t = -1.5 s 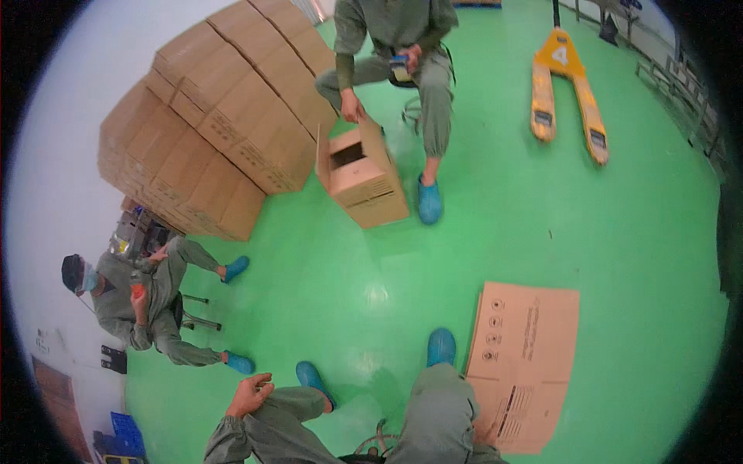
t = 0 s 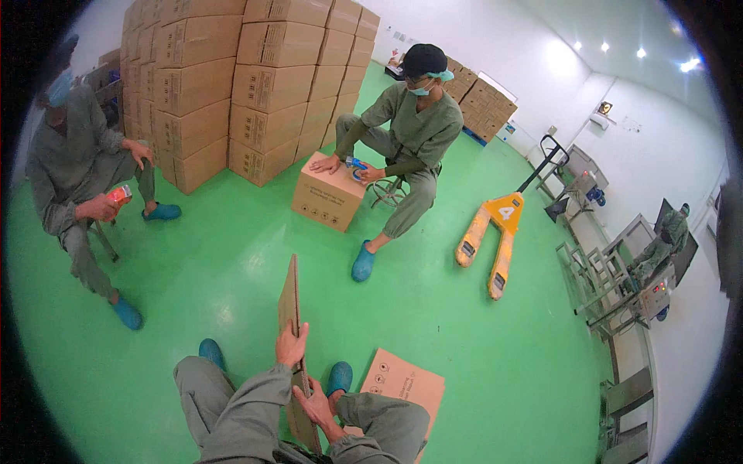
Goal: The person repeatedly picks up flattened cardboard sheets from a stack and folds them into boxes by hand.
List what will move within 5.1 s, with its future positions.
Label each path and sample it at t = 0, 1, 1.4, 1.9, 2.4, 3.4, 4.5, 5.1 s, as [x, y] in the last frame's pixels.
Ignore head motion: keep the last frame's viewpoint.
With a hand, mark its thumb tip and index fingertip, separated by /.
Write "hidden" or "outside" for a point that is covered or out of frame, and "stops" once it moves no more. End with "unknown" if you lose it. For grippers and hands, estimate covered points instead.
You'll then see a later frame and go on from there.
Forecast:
brown cardboard box: [295, 348] [289, 341] [263, 355] [269, 372] [262, 380] [221, 297] [145, 237] [145, 237]
brown cardboard box: [403, 389] [403, 389] [403, 389] [403, 389] [403, 389] [403, 389] [391, 416] [436, 377]
left hand: [308, 327]/[288, 320] [311, 414]/[298, 412] [286, 387]/[277, 383] [293, 371]/[270, 327] [246, 366]/[228, 345] [265, 326]/[267, 317] [162, 345]/[158, 347] [171, 341]/[167, 341]
right hand: [293, 388]/[308, 375] [327, 348]/[333, 343] [316, 354]/[320, 350] [314, 358]/[318, 351] [276, 384]/[291, 363] [419, 386]/[424, 381] [364, 451]/[354, 452] [423, 404]/[417, 400]

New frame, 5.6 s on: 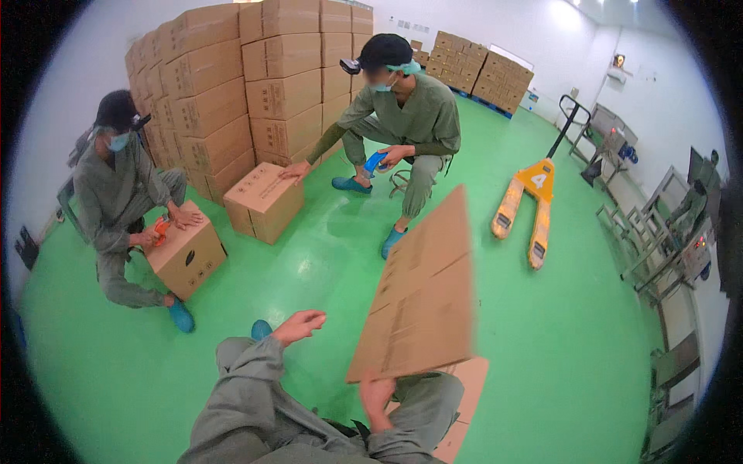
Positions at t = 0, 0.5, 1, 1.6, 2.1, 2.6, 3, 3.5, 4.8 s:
brown cardboard box: [423, 296] [353, 322] [357, 324] [380, 334] [342, 328] [308, 331] [311, 336] [318, 342] [345, 281]
left hand: [323, 319]/[322, 314] [358, 316]/[347, 308] [351, 310]/[349, 308] [370, 336]/[363, 318] [330, 386]/[323, 367] [330, 355]/[320, 357] [325, 298]/[305, 267] [328, 299]/[307, 272] [355, 279]/[343, 259]
right hand: [367, 372]/[373, 372] [333, 362]/[348, 348] [366, 372]/[377, 365] [383, 370]/[391, 368] [376, 325]/[383, 324] [352, 311]/[359, 310] [352, 313]/[359, 316] [356, 316]/[363, 319] [423, 326]/[417, 324]

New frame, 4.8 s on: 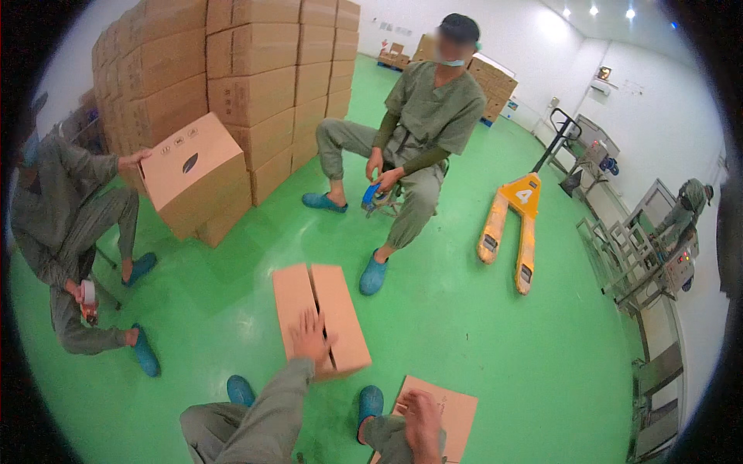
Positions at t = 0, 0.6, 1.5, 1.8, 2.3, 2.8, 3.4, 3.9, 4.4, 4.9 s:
brown cardboard box: [319, 319] [314, 211] stops
brown cardboard box: [443, 418] [443, 418] [464, 409] [507, 385] [337, 376] [306, 382] [323, 391] [315, 368] [311, 373] [297, 381]
left hand: [335, 335]/[318, 310] [176, 403]/[165, 385] [168, 403]/[161, 394] [189, 384]/[183, 375] [326, 358]/[313, 354] [324, 367]/[309, 357] [294, 439]/[282, 418] [341, 405]/[324, 407] [303, 337]/[280, 303] [299, 400]/[291, 361]
right hand: [421, 400]/[412, 393] outside [414, 457]/[408, 452] [481, 396]/[474, 393] [327, 447]/[332, 437] [323, 416]/[338, 405] [363, 371]/[367, 361] [365, 375]/[365, 367] [357, 376]/[355, 363] [314, 402]/[321, 378]

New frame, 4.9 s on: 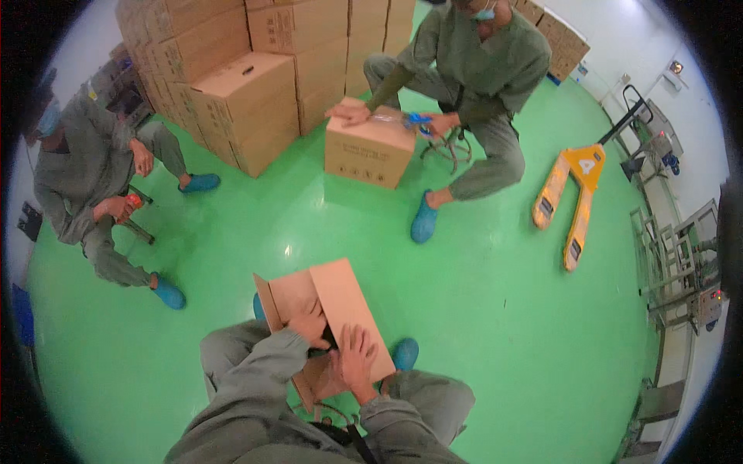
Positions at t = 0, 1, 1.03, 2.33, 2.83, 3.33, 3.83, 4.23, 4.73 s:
brown cardboard box: [323, 331] [233, 250] [220, 246] [102, 283] stops
left hand: [323, 346]/[322, 304] [250, 258]/[235, 235] [241, 253]/[225, 229] [293, 360]/[286, 357] [303, 363]/[301, 353] stops
right hand: [338, 350]/[350, 326] [360, 344]/[365, 337] [362, 343]/[368, 336] [338, 370]/[344, 363] stops

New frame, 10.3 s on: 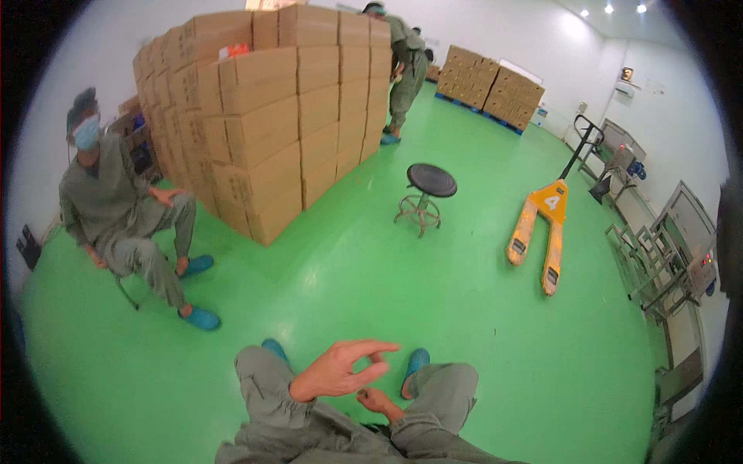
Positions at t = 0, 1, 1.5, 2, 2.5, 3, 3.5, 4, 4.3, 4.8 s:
left hand: [376, 374]/[386, 358] outside outside outside [357, 404]/[352, 393] [358, 406]/[354, 399] [358, 409]/[356, 402] [357, 410]/[354, 404] stops

